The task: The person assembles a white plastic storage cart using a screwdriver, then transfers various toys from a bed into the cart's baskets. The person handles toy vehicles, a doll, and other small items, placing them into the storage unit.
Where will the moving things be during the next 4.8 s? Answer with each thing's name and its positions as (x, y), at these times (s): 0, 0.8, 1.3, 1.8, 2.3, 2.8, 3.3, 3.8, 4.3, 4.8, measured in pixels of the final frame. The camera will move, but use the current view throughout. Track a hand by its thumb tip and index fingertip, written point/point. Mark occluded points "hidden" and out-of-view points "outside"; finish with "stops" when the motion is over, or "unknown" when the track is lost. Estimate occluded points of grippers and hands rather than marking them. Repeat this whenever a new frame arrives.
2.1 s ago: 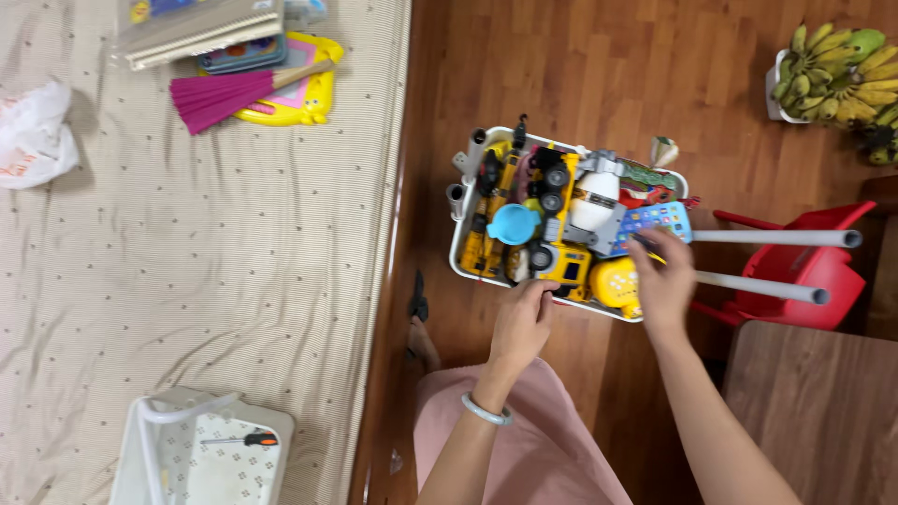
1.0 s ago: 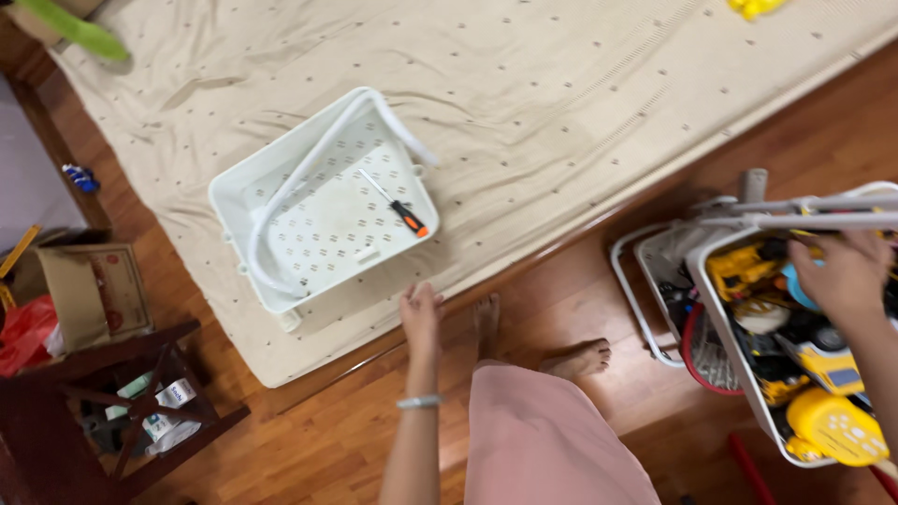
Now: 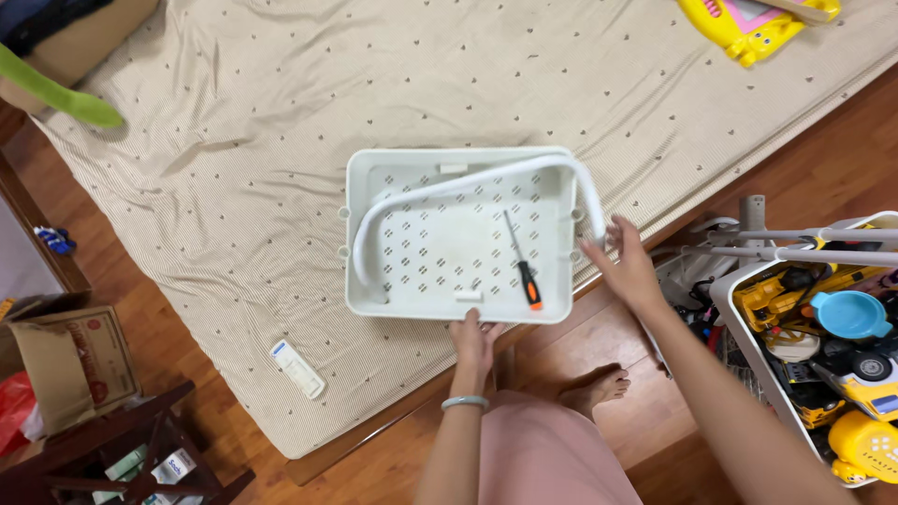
white perforated plastic basket: (460, 236) (473, 231) (484, 226) (537, 266) outside outside outside outside outside outside
white U-shaped tube handle: (470, 180) (573, 66) (592, 22) (659, 43) stops
left hand: (477, 310)/(472, 300) (436, 306)/(428, 302) (462, 303)/(463, 299) (474, 368)/(467, 341) outside outside outside outside outside outside
right hand: (588, 247)/(613, 223) (714, 159)/(699, 181) (643, 160)/(636, 177) (641, 348)/(626, 333) outside outside outside outside outside outside

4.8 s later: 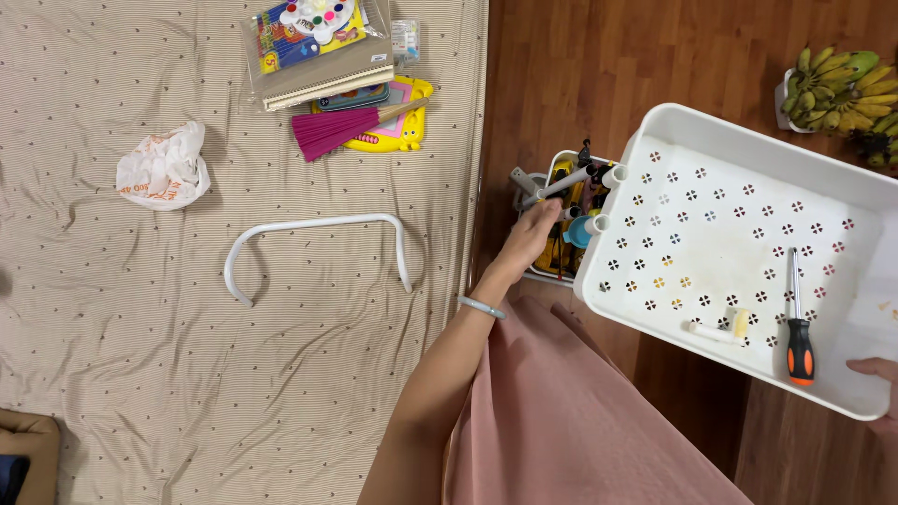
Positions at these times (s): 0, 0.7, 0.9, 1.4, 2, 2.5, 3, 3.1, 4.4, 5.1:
white perforated plastic basket: (765, 260) (736, 245) (737, 245) (730, 248) (736, 243) (732, 242) (730, 240) (728, 242) (692, 232) (693, 231)
left hand: (554, 203)/(559, 202) (590, 169)/(590, 167) (592, 170)/(592, 168) (591, 165)/(594, 177) (585, 200)/(586, 209) (584, 217)/(583, 218) (611, 227)/(593, 197) (654, 262)/(645, 223) (717, 344)/(774, 341) (698, 342)/(760, 341)
right hand: (835, 353)/(812, 357) (820, 334)/(813, 315) (823, 330)/(815, 317) (820, 336)/(812, 326) (822, 331)/(817, 320) (822, 329)/(820, 317) (810, 327)/(804, 320) (805, 328)/(796, 322) (785, 297)/(797, 287) (814, 294)/(799, 286)

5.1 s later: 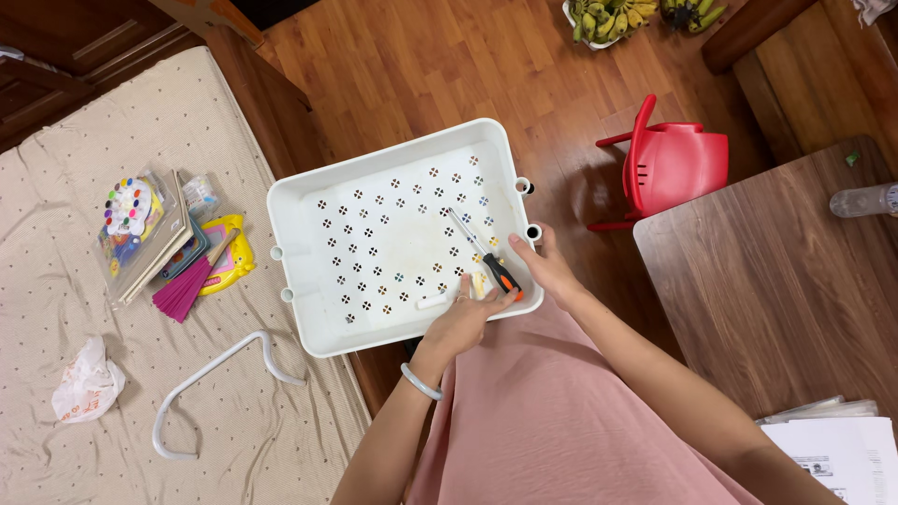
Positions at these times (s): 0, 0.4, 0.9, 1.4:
left hand: (468, 322)/(516, 294) (470, 322)/(517, 294) (466, 323)/(516, 296) (515, 326)/(510, 273)
right hand: (518, 237)/(532, 228) (544, 223)/(528, 231) stops

